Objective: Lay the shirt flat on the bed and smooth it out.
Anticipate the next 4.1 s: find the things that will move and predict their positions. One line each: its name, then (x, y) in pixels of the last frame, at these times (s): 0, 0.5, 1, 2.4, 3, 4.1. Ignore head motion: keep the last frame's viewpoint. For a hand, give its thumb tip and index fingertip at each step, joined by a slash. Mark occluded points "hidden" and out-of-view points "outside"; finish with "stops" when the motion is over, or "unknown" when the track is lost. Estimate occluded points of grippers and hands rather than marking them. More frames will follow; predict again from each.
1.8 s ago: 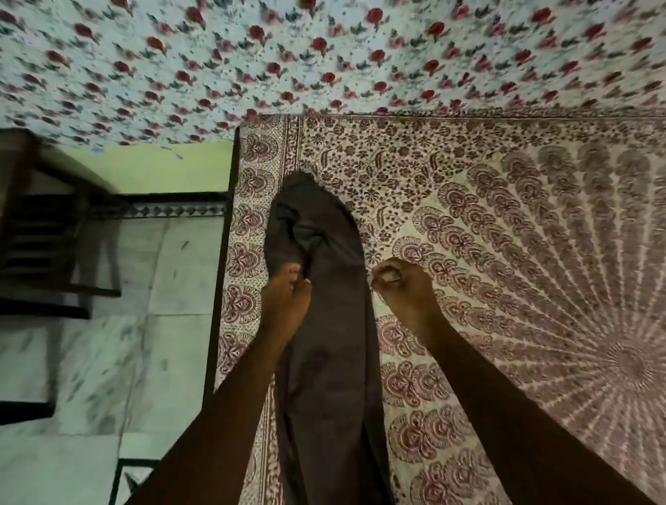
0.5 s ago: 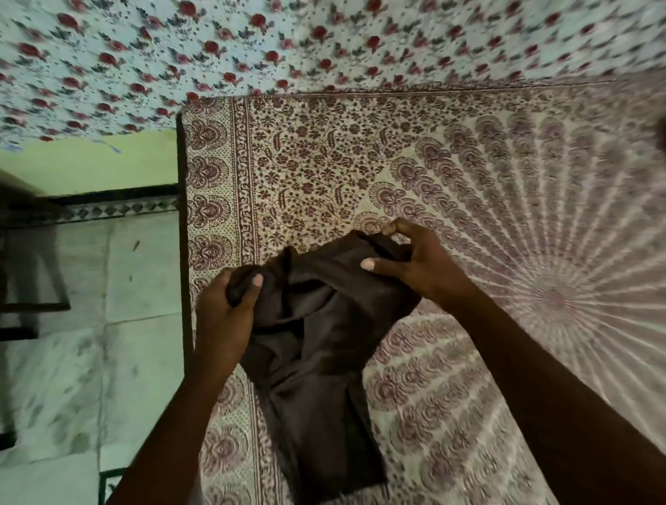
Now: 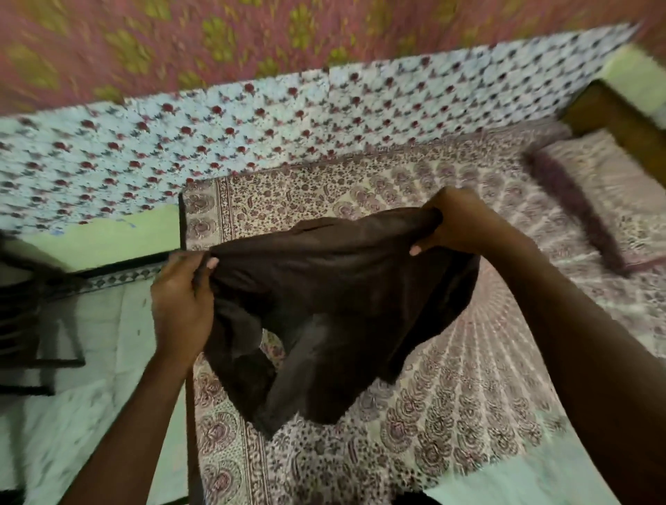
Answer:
dark brown long-sleeved shirt: (333, 307) (561, 305) outside outside (522, 285) (453, 284)
left hand: (206, 263)/(205, 263) (344, 232)/(321, 242) (498, 270)/(458, 279) (530, 370)/(534, 313) (413, 271)/(411, 231) (393, 252)/(386, 245)
right hand: (409, 257)/(427, 234) (589, 234)/(619, 214) outside outside (558, 220)/(553, 197) (459, 229)/(454, 223)

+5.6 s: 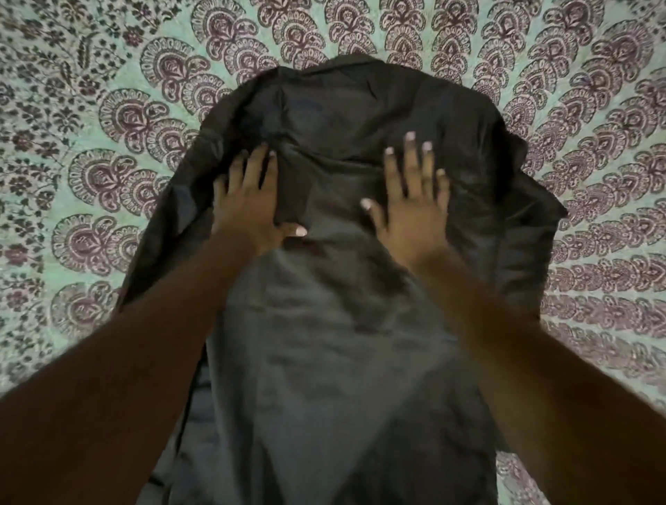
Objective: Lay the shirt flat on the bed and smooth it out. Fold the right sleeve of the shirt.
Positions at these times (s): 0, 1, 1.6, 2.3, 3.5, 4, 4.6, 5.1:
dark brown long-sleeved shirt: (343, 292) (342, 341) (335, 377) (335, 387) (343, 352) (359, 333) (400, 381) (515, 406)
left hand: (306, 231)/(273, 152) (202, 430)/(182, 417) outside/(274, 444) outside/(230, 480) (423, 470)/(404, 404) (449, 436)/(446, 353) (507, 393)/(470, 345) outside
right hand: (366, 198)/(395, 154) (381, 435)/(387, 387) (349, 491)/(360, 448) outside/(395, 493) (450, 411)/(448, 370) (538, 358)/(560, 345) outside outside

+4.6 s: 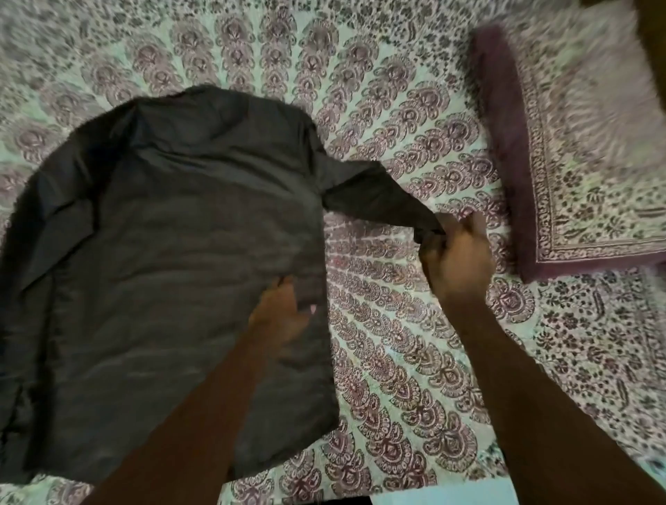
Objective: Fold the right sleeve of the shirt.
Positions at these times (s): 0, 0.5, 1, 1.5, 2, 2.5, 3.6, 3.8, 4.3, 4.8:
dark brown long-sleeved shirt: (187, 276) (221, 254) (272, 246) (299, 206) (314, 194) (254, 207) (235, 205) (257, 199) (293, 195) (213, 251)
left hand: (316, 307)/(295, 279) (434, 203)/(444, 199) (441, 194)/(456, 181) (471, 191)/(474, 192) (459, 189)/(440, 169) (347, 178)/(335, 157) (326, 187)/(309, 154) (378, 196)/(374, 165) (386, 198)/(377, 166) (337, 301)/(321, 271)
right hand: (437, 237)/(440, 217) (441, 275)/(431, 248) (503, 194)/(441, 211) (590, 160)/(595, 152) (586, 159)/(584, 143) (444, 193)/(450, 182) (362, 182)/(364, 157) (415, 188)/(422, 160) (472, 184)/(488, 155) (295, 198)/(290, 165)

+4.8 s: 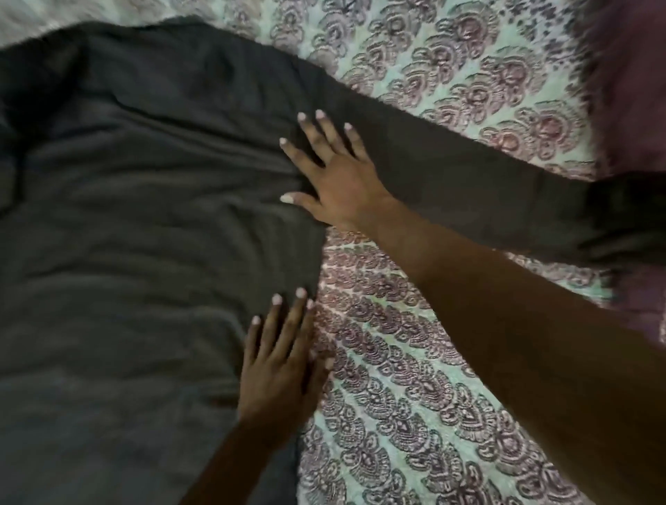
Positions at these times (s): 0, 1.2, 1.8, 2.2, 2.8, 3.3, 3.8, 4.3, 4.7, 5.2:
dark brown long-sleeved shirt: (146, 260) (106, 305) (78, 346) (65, 369) (79, 357) (72, 358) (37, 358) (12, 340) (72, 302) (103, 269)
left hand: (324, 356)/(310, 307) (205, 478)/(187, 410) outside outside outside/(92, 493) outside/(5, 463) outside outside outside outside
right hand: (288, 197)/(291, 145) (234, 368)/(239, 311) (248, 493)/(248, 436) outside/(202, 459) (145, 459)/(163, 405) (129, 482)/(166, 429) (2, 500)/outside outside outside (27, 252)/(22, 200)

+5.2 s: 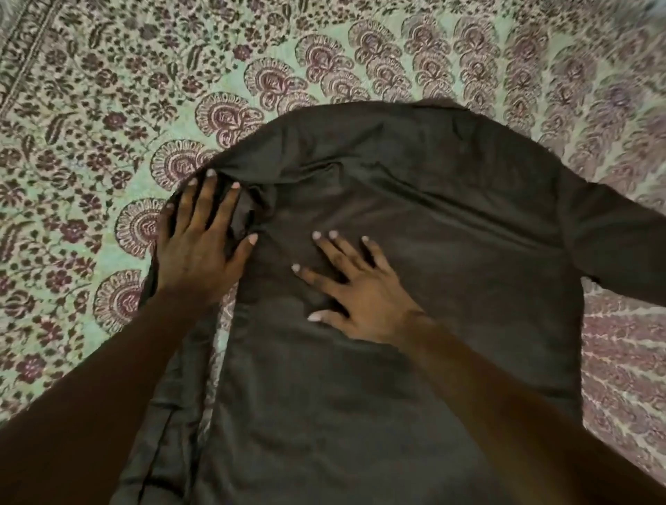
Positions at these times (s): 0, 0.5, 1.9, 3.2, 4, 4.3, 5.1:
dark brown long-sleeved shirt: (406, 333) (403, 297) (409, 295) (400, 302) (404, 326) (406, 335) (403, 413)
left hand: (250, 234)/(231, 188) (246, 187)/(233, 168) (261, 139)/(265, 101) (321, 199)/(325, 139) (344, 323)/(334, 259) (326, 400)/(309, 331) outside/(252, 495)
right hand: (312, 309)/(305, 256) (346, 208)/(371, 177) (349, 207)/(372, 174) (340, 213)/(354, 180) (463, 268)/(508, 250) (506, 353)/(549, 329) (417, 486)/(471, 449)

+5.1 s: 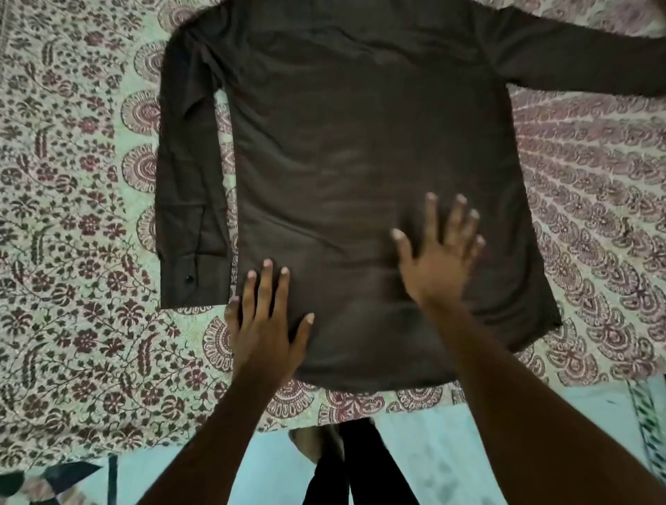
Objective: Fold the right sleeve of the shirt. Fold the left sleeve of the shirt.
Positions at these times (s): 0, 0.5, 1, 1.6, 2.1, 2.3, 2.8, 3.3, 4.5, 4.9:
dark brown long-sleeved shirt: (375, 177) (375, 181) (374, 190) (379, 191) (380, 179) (378, 175) (362, 161) (293, 142) (180, 62) (171, 62)
left hand: (307, 315)/(281, 272) (285, 278)/(274, 240) (300, 355)/(281, 312) (371, 388)/(364, 329) (346, 339)/(325, 288) (335, 332)/(315, 295) (194, 253)/(160, 230) (41, 199)/(39, 202) outside outside
right hand: (399, 233)/(434, 202) (326, 398)/(300, 371) (331, 340)/(322, 300) (430, 293)/(437, 255) (464, 342)/(475, 304) (484, 342)/(506, 307) (267, 230)/(277, 199) (156, 179)/(194, 171) (121, 101)/(148, 89) (12, 101)/(49, 64)

